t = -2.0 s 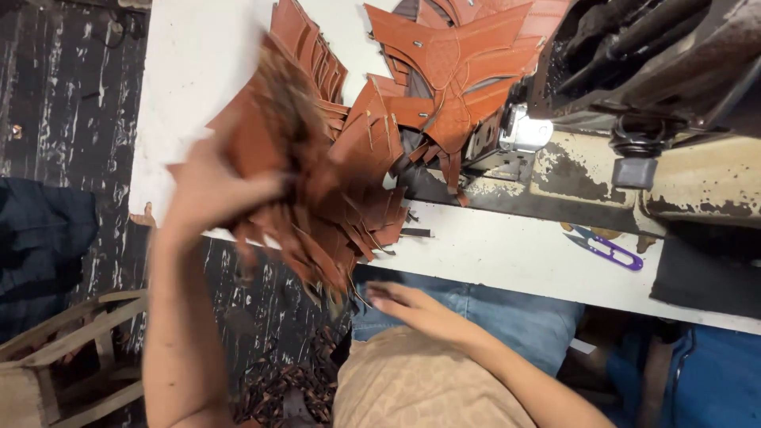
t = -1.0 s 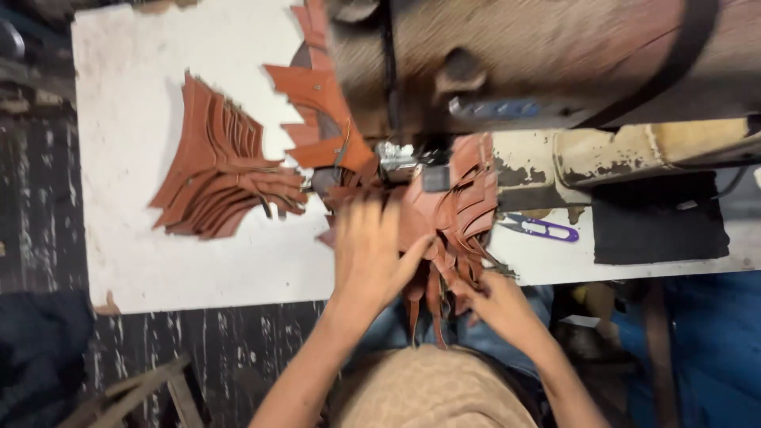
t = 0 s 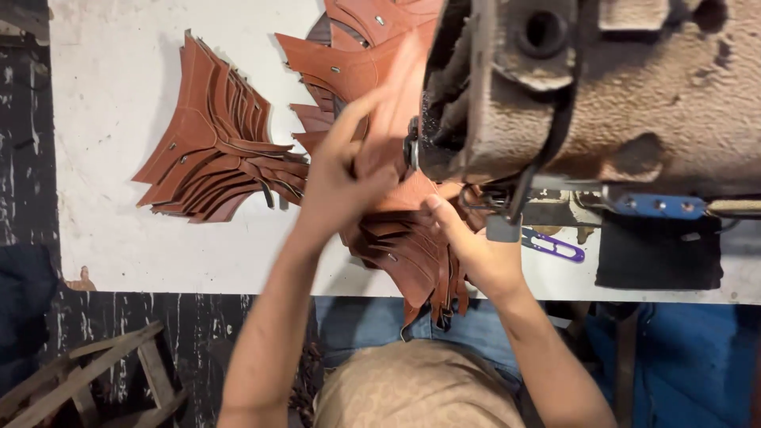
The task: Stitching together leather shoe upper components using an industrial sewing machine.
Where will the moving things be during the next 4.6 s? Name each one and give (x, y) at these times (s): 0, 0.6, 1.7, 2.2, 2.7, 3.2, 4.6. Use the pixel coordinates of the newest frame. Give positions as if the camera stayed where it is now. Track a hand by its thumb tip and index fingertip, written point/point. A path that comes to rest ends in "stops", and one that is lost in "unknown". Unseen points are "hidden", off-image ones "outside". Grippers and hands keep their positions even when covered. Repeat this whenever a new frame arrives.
brown leather shoe upper: (392, 152) (391, 126) (365, 157) (373, 198) (385, 210) (396, 180) (389, 143)
left hand: (396, 177)/(379, 109) (403, 133)/(418, 120) (378, 168)/(396, 151) (390, 199)/(396, 171) (381, 192)/(374, 148) (386, 159)/(393, 144) (379, 163)/(384, 125)
right hand: (436, 203)/(432, 205) (418, 215)/(416, 204) (483, 203)/(460, 166) (441, 212)/(441, 181) (432, 234)/(430, 202) (419, 219)/(439, 169) (414, 212)/(416, 187)

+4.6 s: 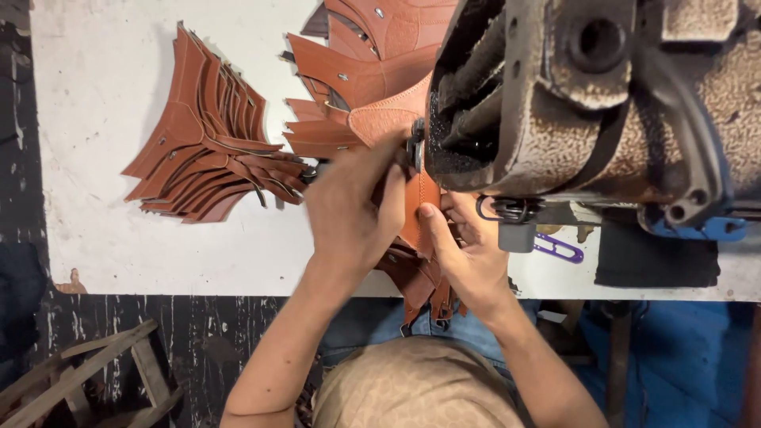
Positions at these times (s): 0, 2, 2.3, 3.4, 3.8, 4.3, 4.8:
brown leather shoe upper: (404, 143) (417, 109) (339, 31) (384, 50) stops
brown leather shoe upper: hidden hidden hidden (386, 188) (392, 142) (401, 127) (389, 122)
left hand: (392, 162)/(397, 122) (413, 143)/(427, 132) (320, 72)/(333, 62) (396, 208)/(373, 176) (398, 149)/(411, 123) (408, 132)/(426, 116) (403, 122)/(412, 105)

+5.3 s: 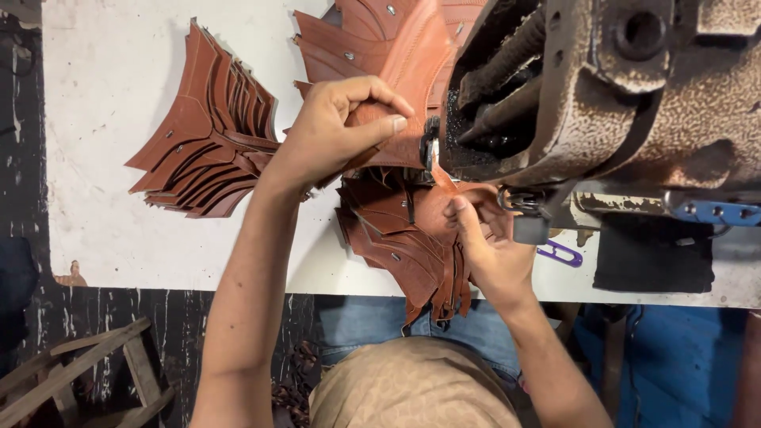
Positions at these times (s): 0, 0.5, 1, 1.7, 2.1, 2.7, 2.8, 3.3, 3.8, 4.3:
brown leather shoe upper: (398, 125) (389, 149) (392, 149) (399, 198) (417, 196) (422, 156) (421, 151) (418, 155) (415, 136) (405, 161)
left hand: (401, 126)/(406, 120) (382, 155)/(386, 143) (389, 158)/(412, 148) (407, 235)/(411, 193) (409, 175)/(407, 142) (412, 142)/(417, 129) (407, 140)/(413, 126) (416, 193)/(414, 156) (404, 160)/(418, 121) (390, 171)/(405, 140)
right hand: (459, 203)/(460, 190) (487, 197)/(461, 167) (481, 202)/(445, 162) (443, 231)/(445, 199) (429, 238)/(451, 187) (505, 177)/(489, 172) (470, 206)/(473, 182) (445, 211)/(450, 177) (436, 208)/(442, 174) (508, 195)/(503, 187)

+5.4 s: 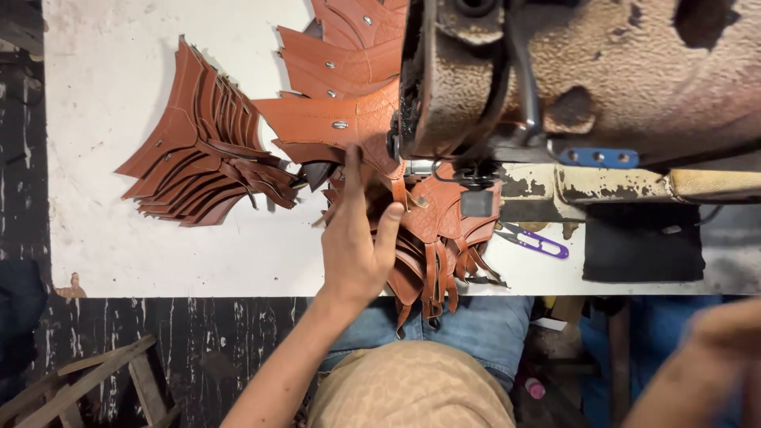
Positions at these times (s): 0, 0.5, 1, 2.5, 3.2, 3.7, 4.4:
brown leather shoe upper: (366, 128) (356, 89) (339, 83) (339, 26) stops
brown leather shoe upper: hidden hidden hidden (361, 148) (363, 121) (357, 118) (337, 142)
left hand: (380, 197)/(348, 152) (341, 113)/(344, 84) (351, 118)/(332, 94) (364, 165)/(336, 109) (371, 117)/(381, 108) (367, 106)/(375, 101) (339, 150)/(364, 141)

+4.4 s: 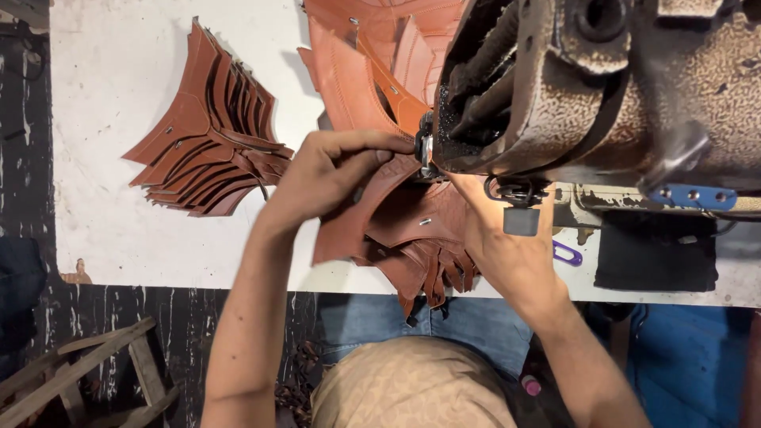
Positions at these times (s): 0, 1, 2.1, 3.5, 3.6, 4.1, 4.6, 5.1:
brown leather shoe upper: (383, 149) (415, 198) (416, 147) (416, 149) (419, 155) (409, 119) (410, 118) (422, 111)
left hand: (383, 156)/(409, 148) (405, 193)/(398, 150) (407, 153)/(413, 137) (404, 165)/(419, 142) (406, 168)/(419, 143) (410, 156)/(420, 136) (414, 151)/(422, 133) (422, 143)/(431, 127)
right hand: (480, 197)/(452, 166) (460, 224)/(453, 197) (470, 193)/(467, 173) (483, 202)/(486, 201) (484, 201)/(486, 196) (513, 209)/(516, 192) (513, 218)/(516, 204) (726, 314)/outside

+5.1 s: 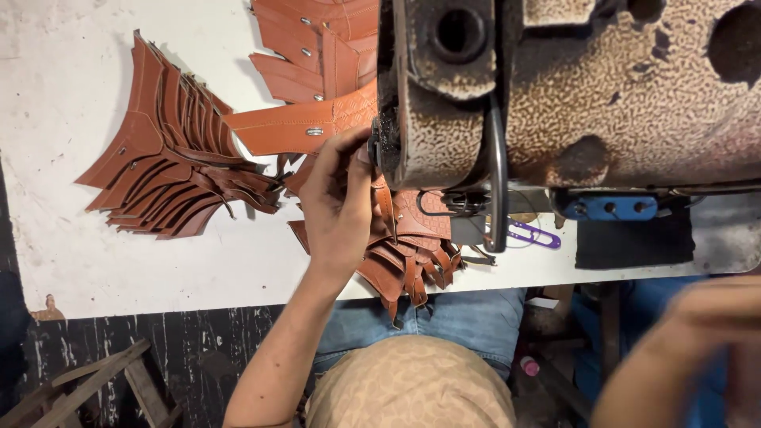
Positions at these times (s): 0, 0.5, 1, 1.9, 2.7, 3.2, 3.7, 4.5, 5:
stack of brown leather shoe uppers: (404, 238) (404, 238) (391, 243) (338, 258) stops
brown leather shoe upper: (347, 125) (297, 40) (277, 87) stops
brown leather shoe upper: hidden hidden hidden (344, 153) (347, 140) (337, 137) (323, 158) (348, 204) (374, 194)
left hand: (363, 153)/(373, 134) (275, 81)/(287, 69) (359, 245)/(317, 211) (353, 181)/(304, 110) (357, 137)/(370, 129) (348, 136)/(356, 128) (339, 175)/(356, 162) (351, 239)/(342, 202) (343, 179)/(350, 156)

